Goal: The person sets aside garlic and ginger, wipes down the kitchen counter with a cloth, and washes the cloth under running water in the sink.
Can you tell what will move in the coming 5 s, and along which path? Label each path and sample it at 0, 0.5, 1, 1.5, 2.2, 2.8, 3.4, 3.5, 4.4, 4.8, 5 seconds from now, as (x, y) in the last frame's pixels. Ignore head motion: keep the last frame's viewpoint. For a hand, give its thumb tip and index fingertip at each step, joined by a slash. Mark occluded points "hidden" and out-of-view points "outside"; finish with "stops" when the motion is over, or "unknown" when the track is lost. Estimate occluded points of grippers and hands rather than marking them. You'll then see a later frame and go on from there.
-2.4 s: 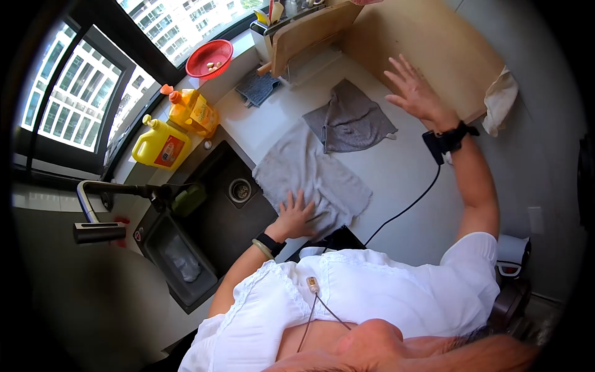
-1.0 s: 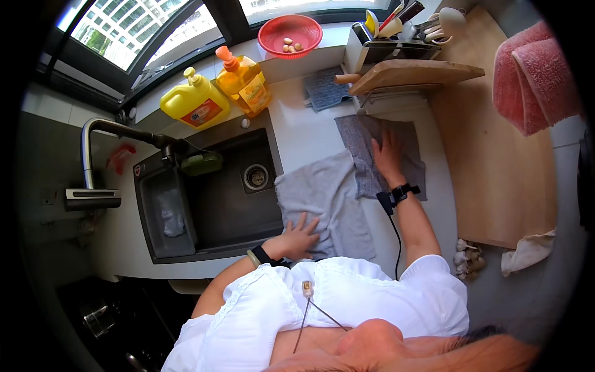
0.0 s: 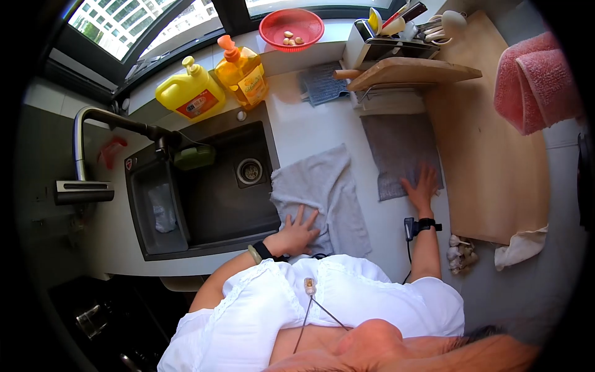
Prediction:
light grey cloth: (321, 200) (321, 195) (316, 200) (298, 180) (298, 154) (294, 150) (277, 127) (274, 118) (288, 151) (322, 203) (325, 201)
orange pump soap bottle: (242, 75) (242, 75) (242, 75) (242, 75) (242, 75) (245, 74) (184, 162) (185, 183) (216, 142) (259, 78) (271, 68)
left hand: (308, 253)/(317, 232) (306, 250)/(320, 230) (287, 251)/(297, 240) (251, 258)/(256, 236) (179, 116)/(160, 90) (248, 77)/(220, 52) (185, 178)/(150, 145) (186, 198)/(153, 168) (214, 157)/(187, 125) (257, 89)/(242, 55) (267, 76)/(256, 41)
right hand: (402, 181)/(422, 164) (340, 216)/(344, 184) (304, 234)/(308, 215) (276, 189)/(291, 163) (271, 166)/(283, 139) (271, 164)/(281, 140) (253, 123)/(262, 98) (247, 119)/(254, 94) (273, 171)/(277, 145) (320, 230)/(324, 204) (320, 228)/(323, 203)

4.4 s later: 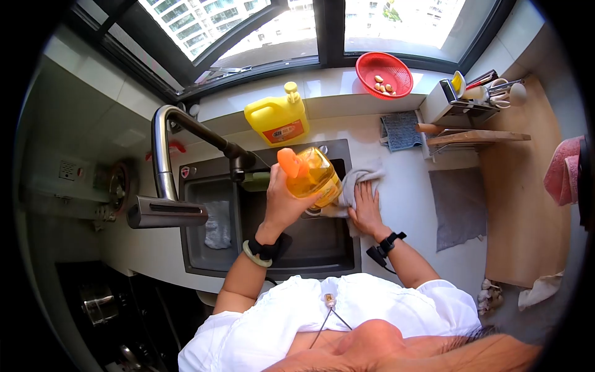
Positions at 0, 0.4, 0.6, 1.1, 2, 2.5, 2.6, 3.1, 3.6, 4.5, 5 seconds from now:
light grey cloth: (356, 189) (381, 241) (384, 238) (382, 239) (317, 146) (265, 151) (266, 151) (306, 151) (335, 188) (343, 201) (328, 166)
orange pump soap bottle: (311, 177) (355, 120) (365, 111) stops
yellow detergent jug: (277, 118) (277, 118) (277, 118) (278, 115) (286, 230) (273, 227) (275, 226) (288, 222) (290, 176) (303, 118) (300, 117)
left hand: (317, 194)/(295, 157) (360, 134)/(352, 97) (367, 122)/(363, 85) (309, 109)/(299, 75) (284, 235)/(265, 225) (276, 236)/(256, 232) (278, 235)/(259, 229) (290, 233)/(271, 223) (291, 182)/(269, 172) (296, 110)/(286, 90) (288, 208)/(283, 188)
right hand: (350, 210)/(358, 186) (382, 268)/(389, 244) (382, 266)/(388, 244) (381, 264)/(387, 242) (316, 156)/(312, 139) (264, 164)/(257, 154) (268, 166)/(260, 158) (325, 162)/(309, 153) (353, 210)/(345, 200) (361, 198)/(355, 181) (342, 166)/(335, 150)

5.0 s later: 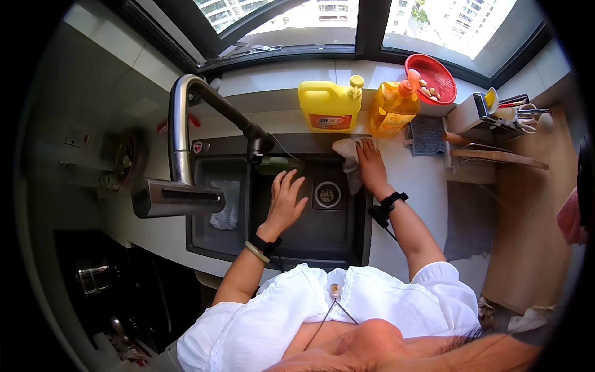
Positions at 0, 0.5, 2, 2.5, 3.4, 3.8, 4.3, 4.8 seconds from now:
light grey cloth: (350, 160) (341, 211) (356, 167) (357, 165) (349, 180) (346, 234) (343, 178) (267, 184)
left hand: (304, 199)/(302, 178) (353, 230)/(353, 218) (361, 178)/(358, 173) (360, 172)/(360, 168) (352, 187)/(356, 184) (344, 242)/(346, 235) (334, 187)/(341, 179) (269, 193)/(265, 184)
right hand: (364, 162)/(359, 145) (352, 216)/(339, 216) (383, 217)/(388, 199) stops

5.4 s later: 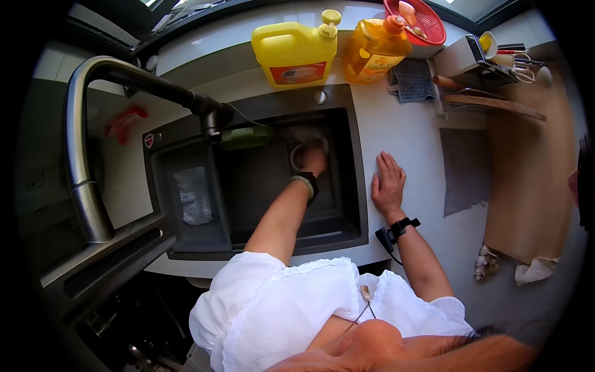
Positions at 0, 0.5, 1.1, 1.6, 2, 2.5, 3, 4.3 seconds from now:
light grey cloth: (309, 138) (303, 201) (232, 171) (288, 197) (332, 221) (261, 244) (220, 260) (245, 237)
left hand: (320, 155)/(319, 142) (286, 217)/(295, 211) (242, 183)/(240, 182) (304, 215)/(301, 215) (317, 228)/(321, 226) (248, 257)/(255, 242) (208, 271)/(213, 256) (236, 245)/(238, 230)

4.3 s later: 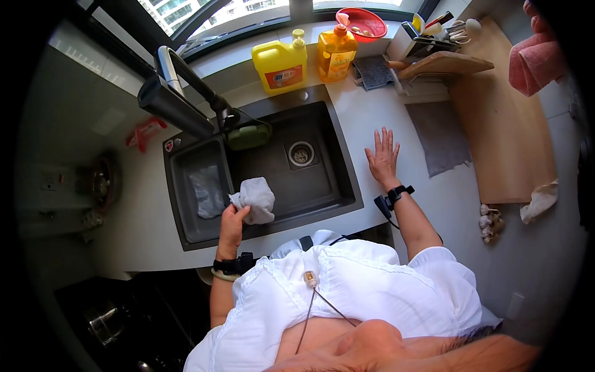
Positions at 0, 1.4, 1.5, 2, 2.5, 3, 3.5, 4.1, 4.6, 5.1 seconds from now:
light grey cloth: (255, 200) (259, 194) (261, 194) (264, 194) (268, 176) (276, 189) (269, 188) (260, 169) (263, 171) (267, 169)
left hand: (248, 207)/(248, 196) (253, 201)/(252, 191) (255, 200)/(254, 192) (258, 200)/(258, 191) (241, 180)/(251, 170) (235, 163)/(219, 142) (235, 147)/(227, 126) (256, 168)/(257, 165) (254, 165)/(251, 165) (260, 162)/(259, 162)
right hand: (366, 150)/(377, 131) (390, 126)/(376, 126) (393, 133)/(376, 130) (393, 136)/(375, 133) (295, 156)/(284, 163) (279, 183)/(275, 178) (272, 184)/(268, 179) (256, 175)/(253, 168) (269, 168)/(271, 169) (273, 171)/(274, 170)

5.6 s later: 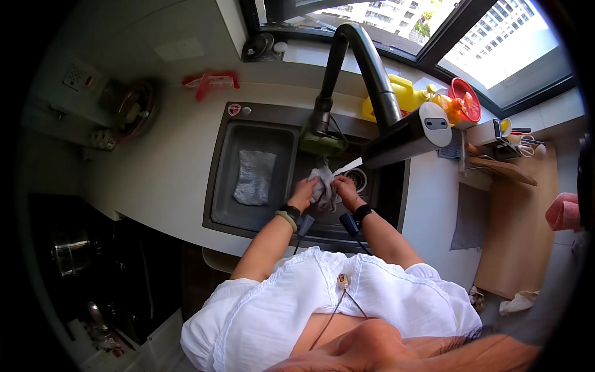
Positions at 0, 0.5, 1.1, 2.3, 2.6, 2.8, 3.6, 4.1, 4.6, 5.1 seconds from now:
light grey cloth: (323, 186) (323, 186) (327, 183) (334, 188) (331, 189) (332, 190) (331, 172) (331, 173) (330, 176) (338, 172)
left hand: (315, 177)/(319, 176) (316, 177)/(320, 177) (323, 174)/(320, 174) (331, 174)/(330, 178) (321, 176)/(321, 176) (331, 184)/(330, 183) (328, 174)/(328, 171) (334, 178)/(332, 176) (322, 169)/(329, 169) (338, 176)/(341, 174)
right hand: (332, 183)/(330, 182) (330, 181)/(329, 179) (326, 193)/(325, 188) (330, 184)/(330, 177) (344, 184)/(345, 180) (339, 178)/(338, 173) (328, 177)/(318, 178) (329, 178)/(322, 177) (326, 179)/(315, 181) (334, 174)/(324, 180)

